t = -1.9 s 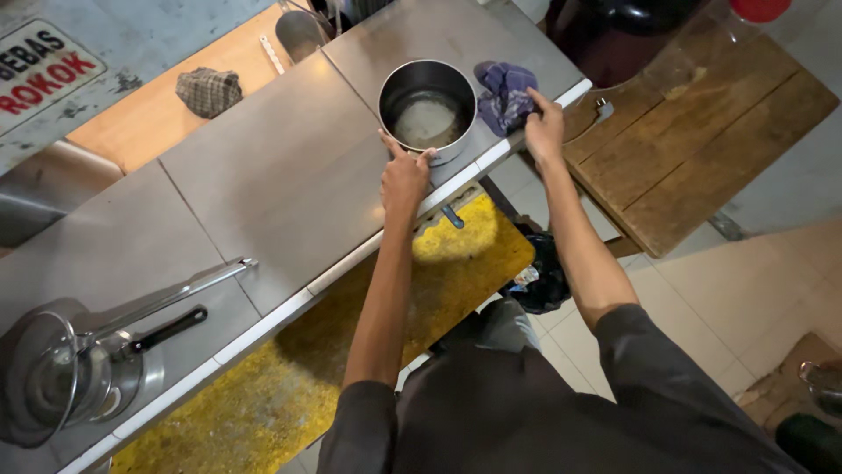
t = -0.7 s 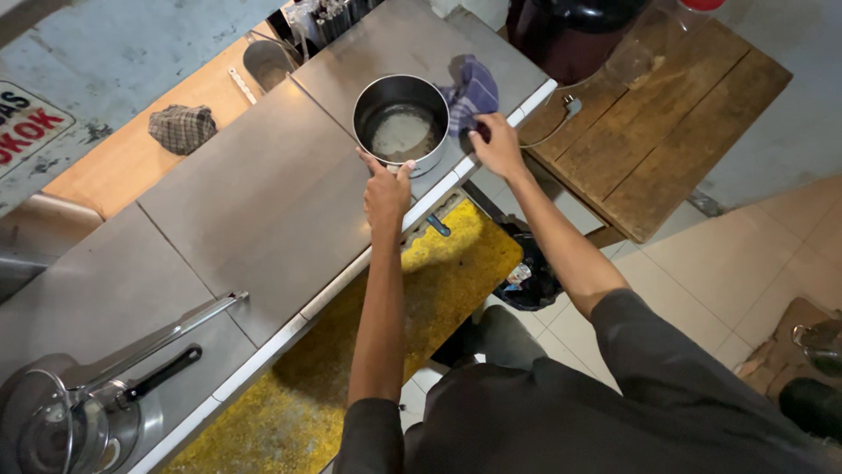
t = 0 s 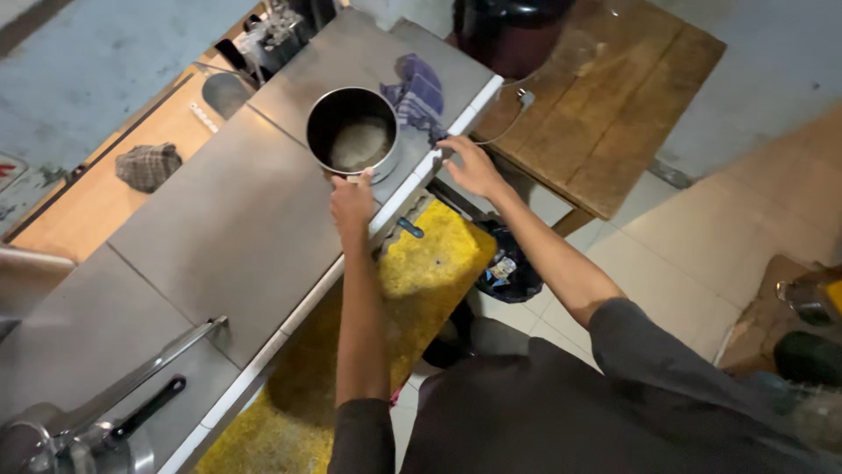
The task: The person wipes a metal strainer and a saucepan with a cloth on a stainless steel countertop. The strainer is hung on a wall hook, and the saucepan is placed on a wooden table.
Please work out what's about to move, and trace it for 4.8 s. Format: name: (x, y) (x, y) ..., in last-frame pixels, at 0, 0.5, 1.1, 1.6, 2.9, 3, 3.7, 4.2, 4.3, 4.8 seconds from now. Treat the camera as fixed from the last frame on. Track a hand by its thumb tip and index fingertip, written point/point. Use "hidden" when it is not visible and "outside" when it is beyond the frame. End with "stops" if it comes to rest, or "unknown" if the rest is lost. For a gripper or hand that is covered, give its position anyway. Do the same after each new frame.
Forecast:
dark saucepan with scorched base: (353, 133) (423, 130) (698, 135) outside outside outside outside outside outside outside
left hand: (368, 169)/(334, 178) (434, 179)/(372, 169) (646, 185)/(586, 164) (758, 186)/(753, 189) (740, 1)/(724, 6) outside outside outside outside outside
right hand: (446, 163)/(441, 145) (511, 182)/(506, 148) (670, 195)/(682, 157) (763, 208)/(811, 165) outside outside outside outside outside outside

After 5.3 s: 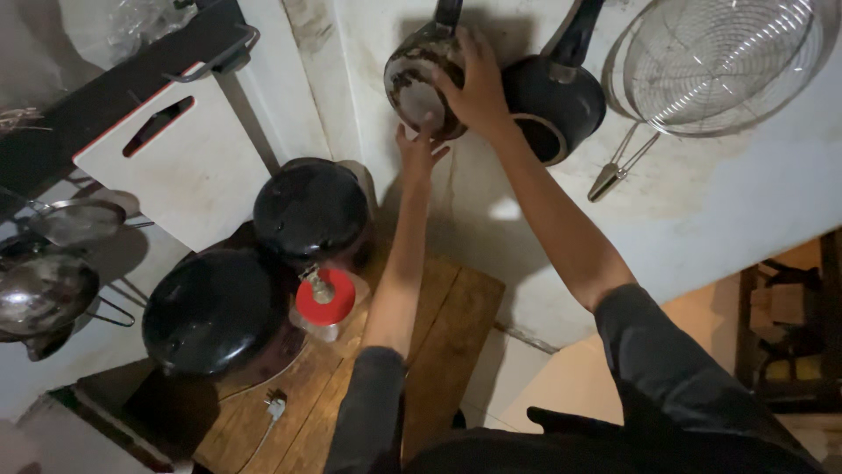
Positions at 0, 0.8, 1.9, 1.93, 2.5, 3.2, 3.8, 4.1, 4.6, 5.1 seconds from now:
dark saucepan with scorched base: (425, 83) (444, 87) stops
left hand: (431, 116)/(401, 123) (430, 188)/(406, 164) outside outside outside outside outside outside outside outside
right hand: (438, 74)/(459, 29) (437, 188)/(452, 146) outside outside outside outside outside outside outside outside

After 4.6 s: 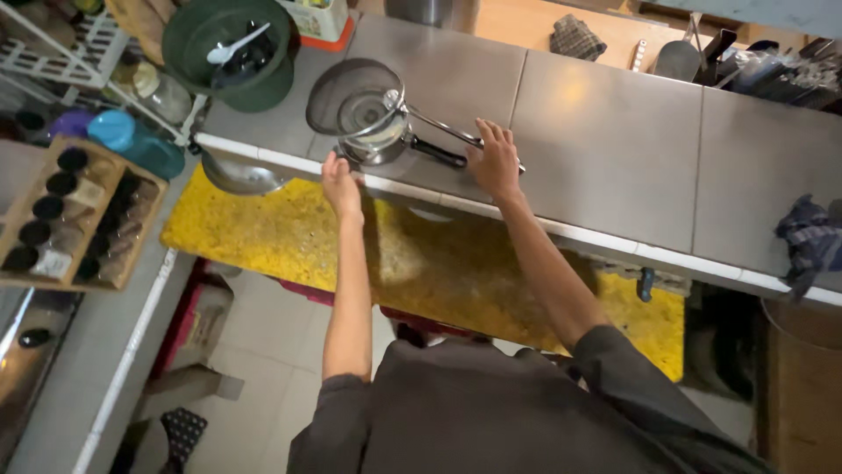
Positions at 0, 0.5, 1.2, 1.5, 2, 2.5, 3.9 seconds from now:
long-handled metal mesh strainer: (358, 99) (377, 105) (499, 94) (607, 199) (768, 421) outside outside
left hand: (344, 160)/(336, 150) (333, 127)/(337, 128) (438, 137)/(442, 129) (531, 224)/(538, 221) (683, 352)/(677, 334) outside outside
right hand: (471, 149)/(480, 118) (482, 148)/(482, 138) (616, 188)/(630, 169) (772, 303)/(798, 289) outside outside outside

